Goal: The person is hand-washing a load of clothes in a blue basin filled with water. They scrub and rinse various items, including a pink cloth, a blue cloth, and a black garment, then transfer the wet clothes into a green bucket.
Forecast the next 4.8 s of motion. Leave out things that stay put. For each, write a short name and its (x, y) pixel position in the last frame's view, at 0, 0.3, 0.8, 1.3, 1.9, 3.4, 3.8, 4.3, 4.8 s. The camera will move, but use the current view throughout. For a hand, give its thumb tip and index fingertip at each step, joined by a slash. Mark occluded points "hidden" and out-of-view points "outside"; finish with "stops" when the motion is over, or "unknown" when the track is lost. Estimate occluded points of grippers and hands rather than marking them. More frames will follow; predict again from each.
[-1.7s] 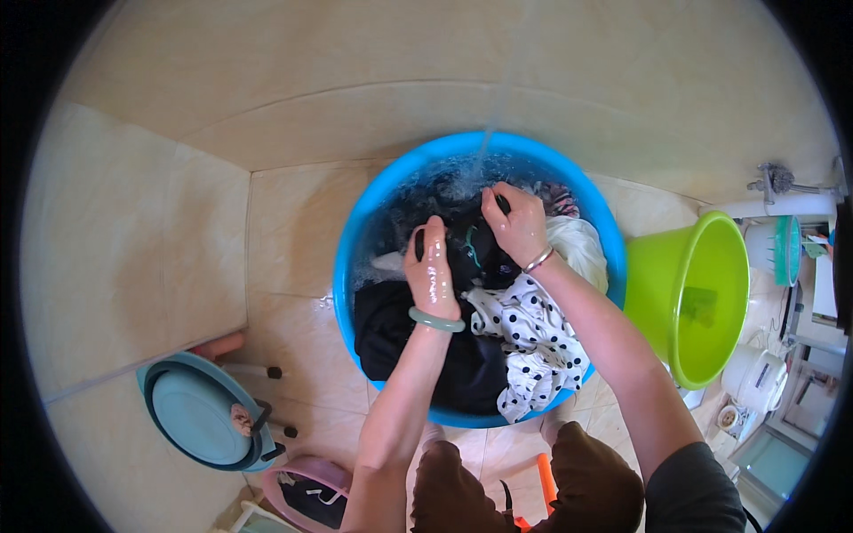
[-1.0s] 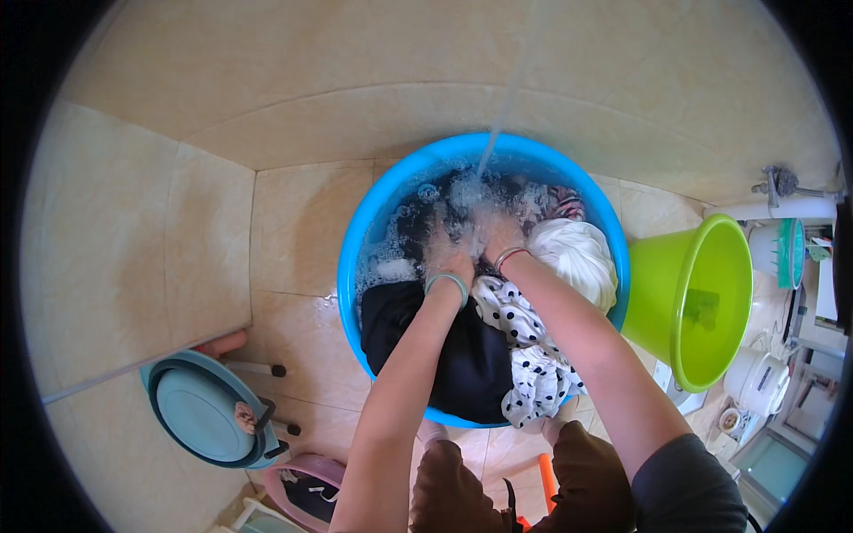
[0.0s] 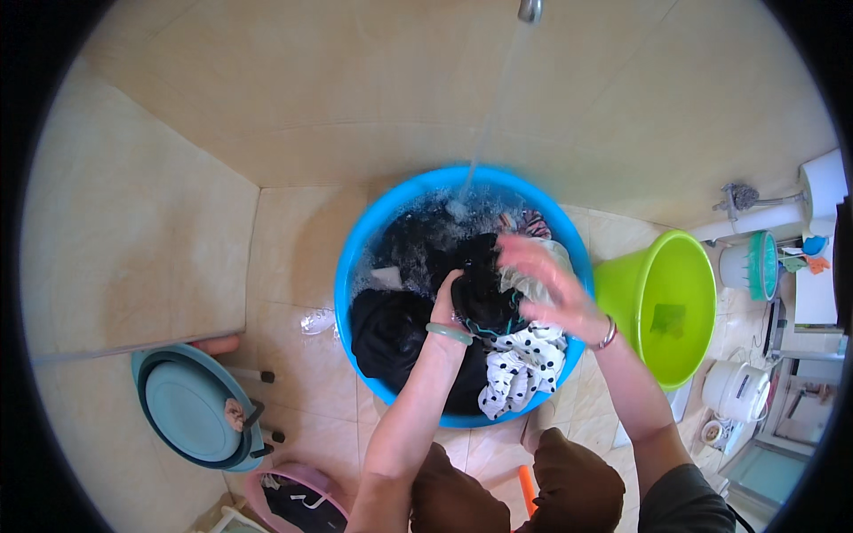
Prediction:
black garment with teal print: (484, 290) (506, 286) (547, 262) (548, 269) (538, 272) (529, 300) (519, 296) (508, 294) (521, 314)
left hand: (459, 268)/(478, 267) (471, 252)/(489, 248) (478, 193)/(532, 196) (507, 203)/(547, 204) (496, 212)/(537, 209) (487, 253)/(515, 256) (484, 260)/(525, 247) (531, 282)/(522, 265) (519, 280)/(552, 289)
right hand: (530, 301)/(514, 256) (618, 89)/(600, 53) (645, 26)/outside (649, 33)/outside (615, 97)/(587, 59) (570, 154)/(558, 133) (543, 227)/(495, 213) (480, 253)/(481, 225) (541, 196)/(483, 189)

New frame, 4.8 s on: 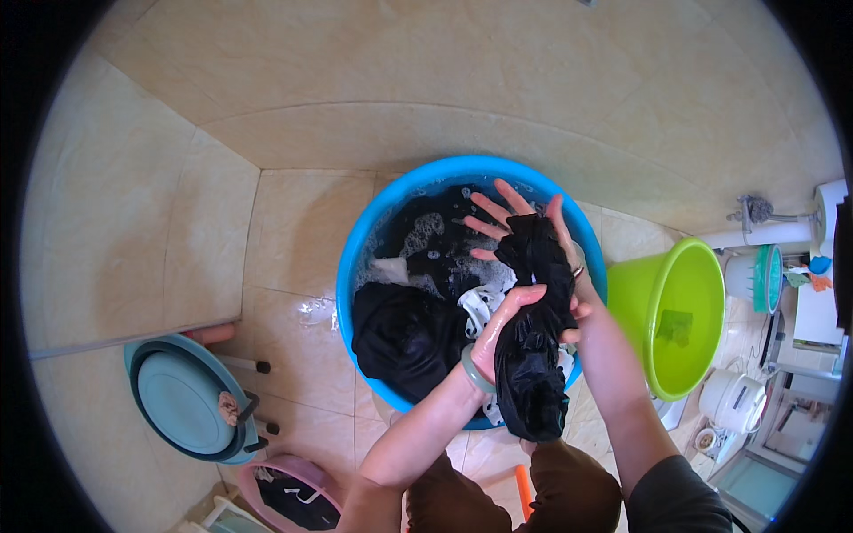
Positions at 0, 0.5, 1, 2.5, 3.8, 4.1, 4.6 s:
black garment with teal print: (536, 320) (527, 308) (510, 293) (574, 350) (657, 314) (715, 324) (655, 301)
left hand: (536, 284)/(571, 296) (541, 283)/(550, 284) (536, 293)/(520, 276) (567, 351)/(578, 315) (636, 276)/(622, 267) (713, 300)/(694, 282) (566, 354)/(554, 338)
right hand: (563, 194)/(500, 182) (520, 226)/(495, 193) (498, 212)/(502, 245) (518, 231)/(503, 257) (736, 328)/(726, 318) (781, 332)/(780, 322) (669, 319)/(665, 314)

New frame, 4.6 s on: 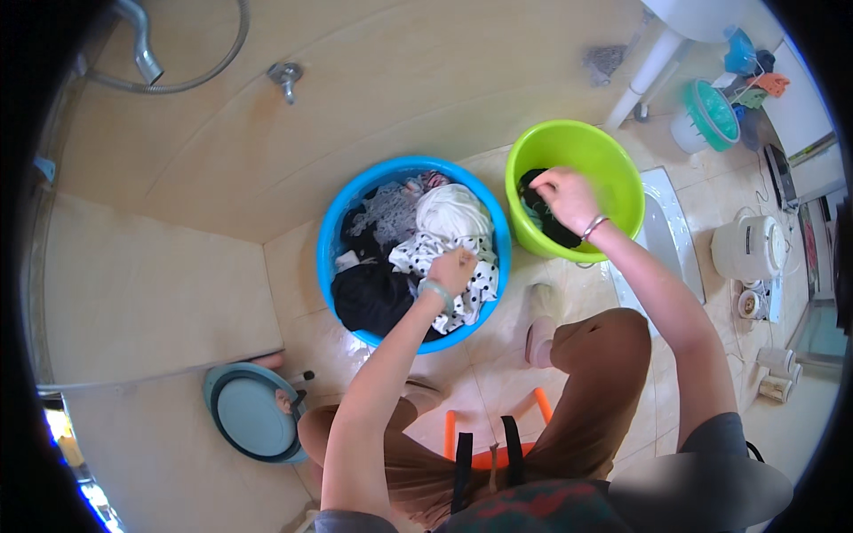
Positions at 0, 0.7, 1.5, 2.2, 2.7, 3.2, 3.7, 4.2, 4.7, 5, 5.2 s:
large blue basin: (413, 255) (427, 251) (428, 261) (442, 263) (433, 263) stops
pink striped garment: (429, 183) (429, 183) (429, 183) (429, 183) (429, 183) (437, 201) (349, 150) (399, 205) (405, 244) (417, 254) (417, 254)
left hand: (482, 260)/(474, 255) (440, 342)/(439, 338) (450, 353)/(449, 351) (464, 359)/(463, 360) (444, 257)/(445, 252) (451, 271)/(452, 257) (440, 240)/(405, 202) (382, 238)/(366, 218) (404, 257)/(395, 243) (415, 262)/(410, 252) (409, 252)/(412, 255)
right hand: (543, 193)/(540, 192) (465, 331)/(463, 327) (471, 339)/(472, 336) (483, 345)/(483, 339) (448, 213)/(441, 197) (445, 215)/(457, 208) (385, 156)/(393, 142) (433, 164)/(439, 156) (413, 245)/(409, 229) (428, 251)/(426, 246) (425, 251)/(424, 250)

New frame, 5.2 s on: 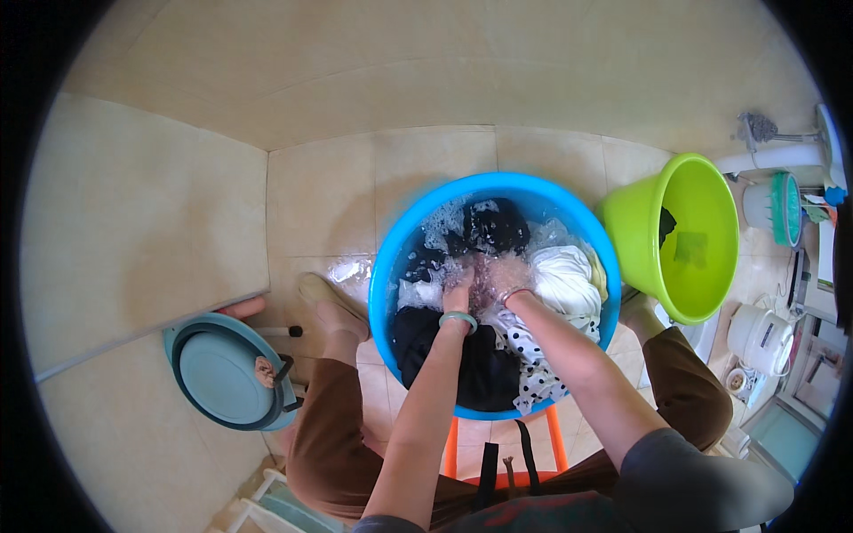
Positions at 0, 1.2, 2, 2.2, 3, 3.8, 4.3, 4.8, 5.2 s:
pink striped garment: (480, 277) (500, 326) (484, 280) (486, 284) (545, 328) (511, 312) (494, 277) (493, 293) (523, 321)
left hand: (468, 267)/(464, 262) (470, 283)/(482, 285) (474, 283)/(464, 262) (470, 270)/(464, 266) (502, 301)/(522, 288) (453, 288)/(461, 278) (473, 293)/(465, 254) (477, 265)/(469, 262) (481, 289)/(499, 281)
right hand: (486, 270)/(483, 264) (495, 298)/(505, 297) (482, 277)/(491, 258) (486, 273)/(486, 272) (474, 387)/(472, 378) (532, 253)/(537, 255) (490, 284)/(493, 256) (494, 284)/(494, 279) (468, 395)/(458, 381)

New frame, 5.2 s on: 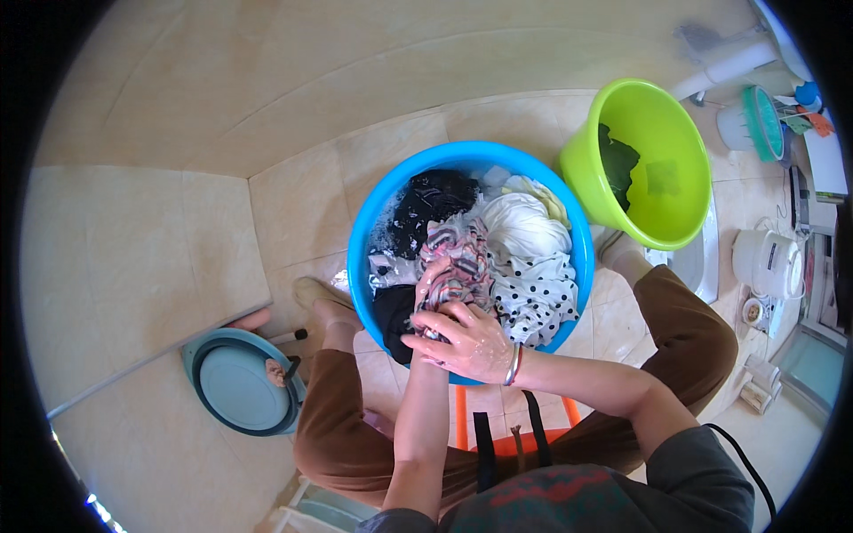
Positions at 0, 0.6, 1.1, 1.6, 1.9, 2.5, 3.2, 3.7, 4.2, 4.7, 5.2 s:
pink striped garment: (456, 266) (445, 275) (447, 248) (452, 267) (447, 263) (457, 275) (468, 276) (462, 261) (465, 264) (465, 288) (444, 285)
left hand: (428, 253)/(445, 245) (427, 248)/(441, 254) (430, 250)/(421, 238) (448, 256)/(443, 246) (429, 246)/(443, 244) (433, 255)/(449, 256) (424, 262)/(424, 258) (454, 284)/(442, 270) (431, 257)/(426, 259) (395, 293)/(392, 289) (367, 294)/(372, 289)
right hand: (434, 355)/(417, 340) (438, 289)/(450, 287) (449, 231)/(455, 219) (457, 254)/(462, 254) (434, 266)/(440, 261) (422, 327)/(428, 315) (490, 227)/(487, 231) (501, 260)/(491, 248) (489, 275)/(496, 253) (462, 295)/(489, 268) (498, 251)/(503, 231)

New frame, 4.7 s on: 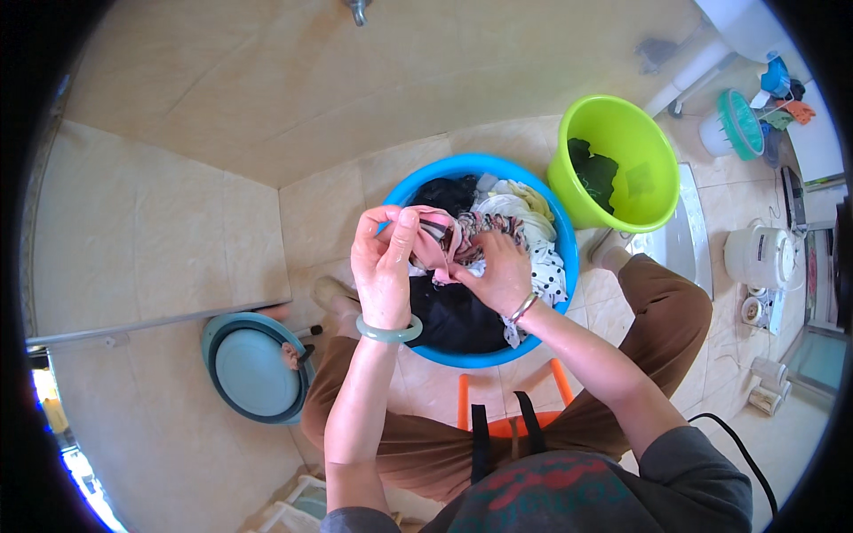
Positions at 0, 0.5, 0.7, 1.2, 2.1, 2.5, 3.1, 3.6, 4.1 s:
pink striped garment: (456, 240) (441, 238) (443, 240) (429, 235) (456, 240) (452, 258) (458, 266) (448, 239) (420, 206)
left hand: (404, 212)/(402, 215) (386, 208)/(390, 210) (405, 206)/(409, 210) (373, 205)/(381, 204) (450, 255)/(450, 243) (455, 271)/(453, 256) (457, 270)/(453, 258) (424, 238)/(430, 236) (375, 196)/(387, 183)
right hand: (457, 263)/(479, 243) (486, 228)/(491, 215) (462, 241)/(490, 208) (478, 245)/(473, 248) (476, 250)/(467, 225) (466, 256)/(458, 245) (456, 255)/(456, 250) (471, 218)/(464, 220) (461, 160)/(447, 149)

